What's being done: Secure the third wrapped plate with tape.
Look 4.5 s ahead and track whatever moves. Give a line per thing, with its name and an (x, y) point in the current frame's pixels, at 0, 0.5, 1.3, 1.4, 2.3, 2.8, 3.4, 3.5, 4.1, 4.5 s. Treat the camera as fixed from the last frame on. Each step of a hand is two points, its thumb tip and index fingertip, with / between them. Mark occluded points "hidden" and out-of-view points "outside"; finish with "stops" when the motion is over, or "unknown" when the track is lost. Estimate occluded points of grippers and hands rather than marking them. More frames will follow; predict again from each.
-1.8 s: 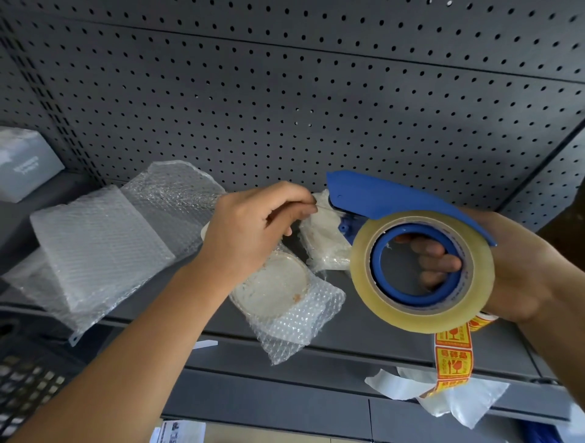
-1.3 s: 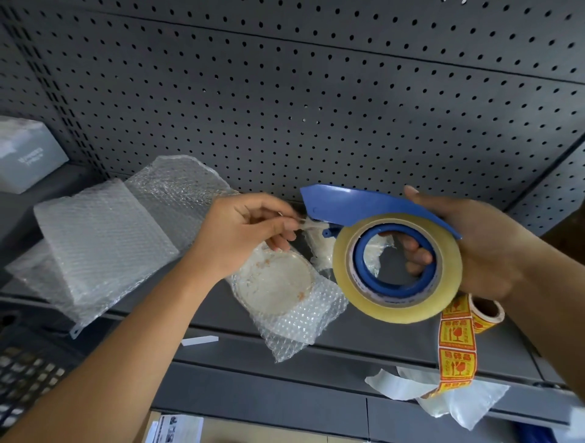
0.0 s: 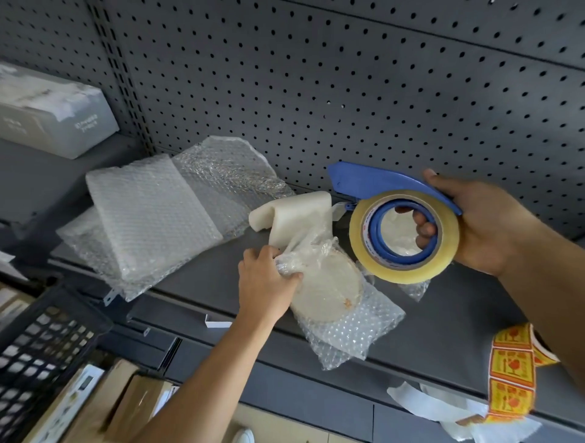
blue tape dispenser with clear tape roll: (399, 219) (422, 201) (409, 256) (405, 255) (394, 257) (406, 259) (465, 310) (474, 321) (455, 328) (450, 316)
bubble-wrapped plate: (329, 289) (357, 282) (361, 287) (359, 286) (354, 287) (358, 277) (348, 221) (344, 220) (344, 270) (337, 272)
left hand: (299, 272)/(282, 253) (317, 272)/(328, 254) (342, 261)/(335, 231) (339, 260)/(340, 228) (325, 255)/(338, 233) (322, 247)/(338, 221) (289, 210)/(303, 175) (285, 211)/(297, 176) (293, 258)/(313, 245) (281, 272)/(297, 241)
right hand: (423, 172)/(394, 204) (456, 153)/(428, 181) (432, 203)/(416, 239) (430, 203)/(413, 241) (418, 207)/(402, 245) (426, 214)/(407, 253) (513, 278)/(472, 255) (522, 287)/(485, 257) (472, 289)/(455, 282) (472, 276)/(444, 269)

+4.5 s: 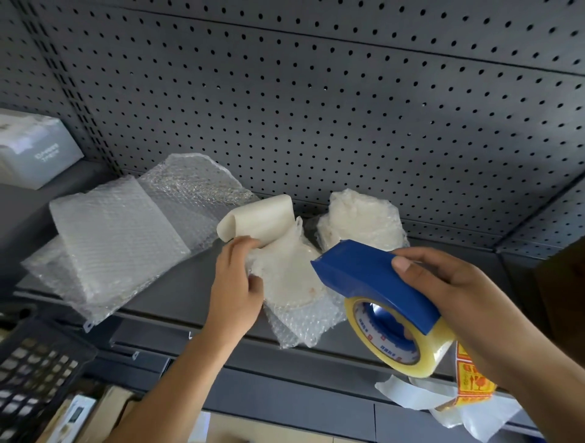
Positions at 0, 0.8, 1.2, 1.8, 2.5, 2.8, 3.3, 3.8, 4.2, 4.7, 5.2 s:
blue tape dispenser with clear tape roll: (386, 303) (389, 296) (388, 300) (345, 327) (353, 329) (358, 327) (365, 301) (352, 274) (371, 282) (360, 294) (345, 303)
bubble-wrapped plate: (289, 274) (287, 272) (287, 270) (290, 256) (287, 260) (288, 258) (286, 255) (289, 249) (295, 227) (301, 243) (282, 258)
left hand: (247, 280)/(259, 248) (291, 327)/(315, 303) (296, 289)/(278, 307) (293, 263)/(297, 276) (300, 322)/(300, 271) (285, 309)/(295, 271) (288, 279)/(285, 266) (291, 246)/(284, 249) (280, 220)/(285, 238) (282, 231)/(289, 226) (289, 248)/(282, 237)
right hand: (400, 264)/(381, 260) (402, 251)/(386, 257) (405, 256)/(387, 259) (368, 314)/(361, 298) (358, 293)/(356, 290) (362, 286)/(358, 285) (378, 267)/(366, 268) (375, 249)/(365, 241) (402, 263)/(384, 243) (375, 262)/(367, 253) (356, 266)/(348, 258)

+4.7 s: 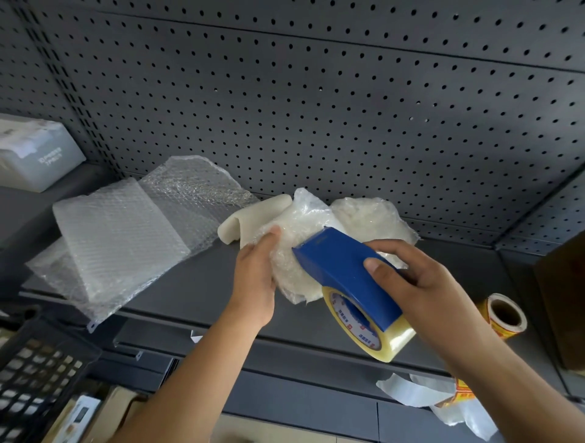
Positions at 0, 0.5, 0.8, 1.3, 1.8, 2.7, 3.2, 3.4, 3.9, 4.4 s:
blue tape dispenser with clear tape roll: (355, 290) (340, 298) (342, 293) (360, 320) (367, 301) (360, 246) (509, 213) (484, 235) (471, 251) (466, 251)
bubble-wrapped plate: (298, 241) (279, 257) (278, 260) (269, 239) (317, 218) (275, 168) (258, 236) (292, 253) (397, 203) (401, 219)
left hand: (279, 229)/(286, 224) (286, 246)/(279, 235) (279, 237)/(270, 226) (260, 214)/(251, 212) (317, 230)/(306, 212) (269, 154)/(256, 152) (259, 230)/(246, 218) (286, 271)/(283, 252) (353, 219)/(379, 208) (383, 255)/(395, 233)
right hand: (369, 258)/(361, 249) (351, 262)/(343, 255) (354, 257)/(345, 249) (373, 278)/(355, 268) (357, 249)/(346, 250) (334, 199)/(331, 204) (538, 192)/(524, 182) (498, 240)/(504, 214) (482, 265)/(488, 238) (480, 267)/(485, 240)

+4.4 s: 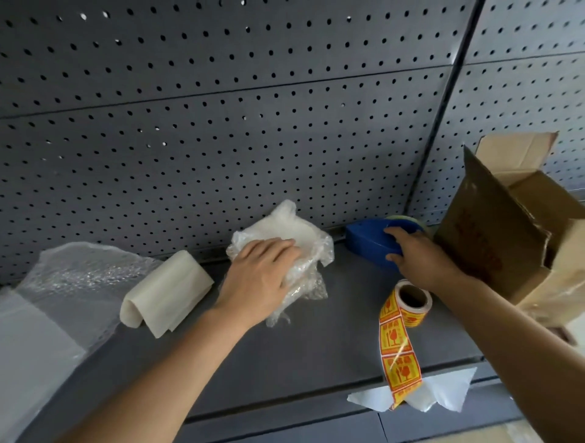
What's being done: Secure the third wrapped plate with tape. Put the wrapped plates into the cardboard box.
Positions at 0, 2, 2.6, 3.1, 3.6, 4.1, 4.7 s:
blue tape dispenser with clear tape roll: (379, 241) (363, 250) stops
bubble-wrapped plate: (285, 245) (263, 252) stops
open cardboard box: (516, 233) hidden hidden (127, 343) (150, 348) (153, 356) (158, 348)
folded cream paper sheet: (166, 292) hidden (41, 305) stops

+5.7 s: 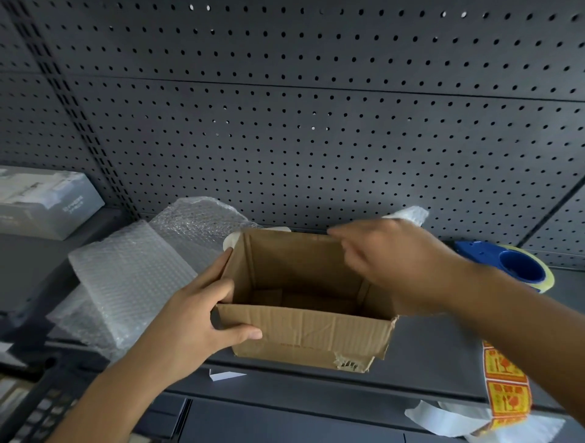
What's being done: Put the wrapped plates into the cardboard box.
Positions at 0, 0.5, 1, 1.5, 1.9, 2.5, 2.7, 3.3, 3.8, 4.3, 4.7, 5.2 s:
bubble-wrapped plate: (408, 216) (408, 216) (408, 216) (412, 239) (417, 240) (341, 187) (276, 269) (287, 283) (294, 283) stops
bubble-wrapped plate: hidden hidden hidden hidden hidden hidden hidden hidden (389, 238) (397, 238) (439, 177) (379, 149)
open cardboard box: (309, 300) (295, 294) (287, 295) (292, 287) (293, 285) (291, 293) (292, 298) (290, 296) (289, 289) (291, 288) stops
left hand: (262, 340)/(217, 321) (245, 337)/(199, 322) (241, 337)/(195, 322) (242, 330)/(207, 310) (250, 332)/(206, 311) (245, 334)/(200, 320) (247, 337)/(221, 324) (244, 341)/(198, 322) (242, 339)/(195, 319) (245, 337)/(198, 316) stops
right hand: (342, 241)/(332, 235) (306, 225)/(308, 226) (308, 241)/(305, 246) (411, 236)/(425, 249) (425, 230)/(430, 236) (366, 147)/(378, 140) (284, 239)/(290, 235) (278, 263)/(275, 231) (403, 244)/(413, 259) (413, 239)/(409, 241) (476, 168)/(469, 171) (438, 115)/(437, 110)

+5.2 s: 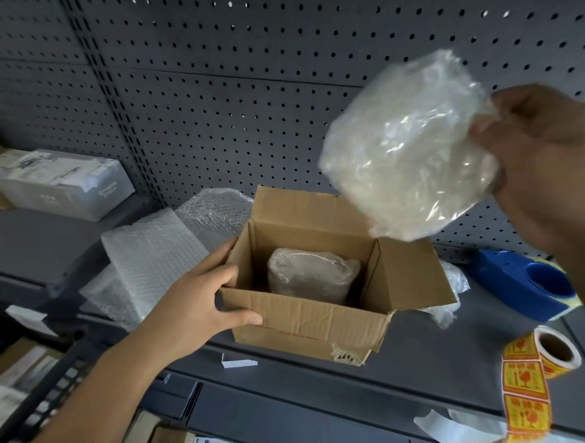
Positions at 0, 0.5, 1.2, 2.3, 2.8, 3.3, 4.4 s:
bubble-wrapped plate: (409, 148) (301, 255) (294, 280) (317, 289) (317, 289) (317, 289) hidden
bubble-wrapped plate: (452, 289) (452, 289) (452, 289) (445, 300) (463, 229) (314, 229) (291, 273)
open cardboard box: (311, 285) (308, 292) (308, 286) (313, 282) (312, 283) (307, 299) (307, 287)
left hand: (265, 324)/(221, 302) (262, 326)/(240, 300) (263, 323)/(220, 302) (269, 325)/(220, 300) (269, 324)/(220, 300) (265, 323)/(252, 293) (265, 322)/(224, 303)
right hand: (474, 115)/(473, 111) (335, 225)/(340, 217) (321, 270)/(316, 267) (431, 267)/(434, 271) (474, 212)/(489, 206) (344, 233)/(362, 211) (312, 277)/(316, 261)

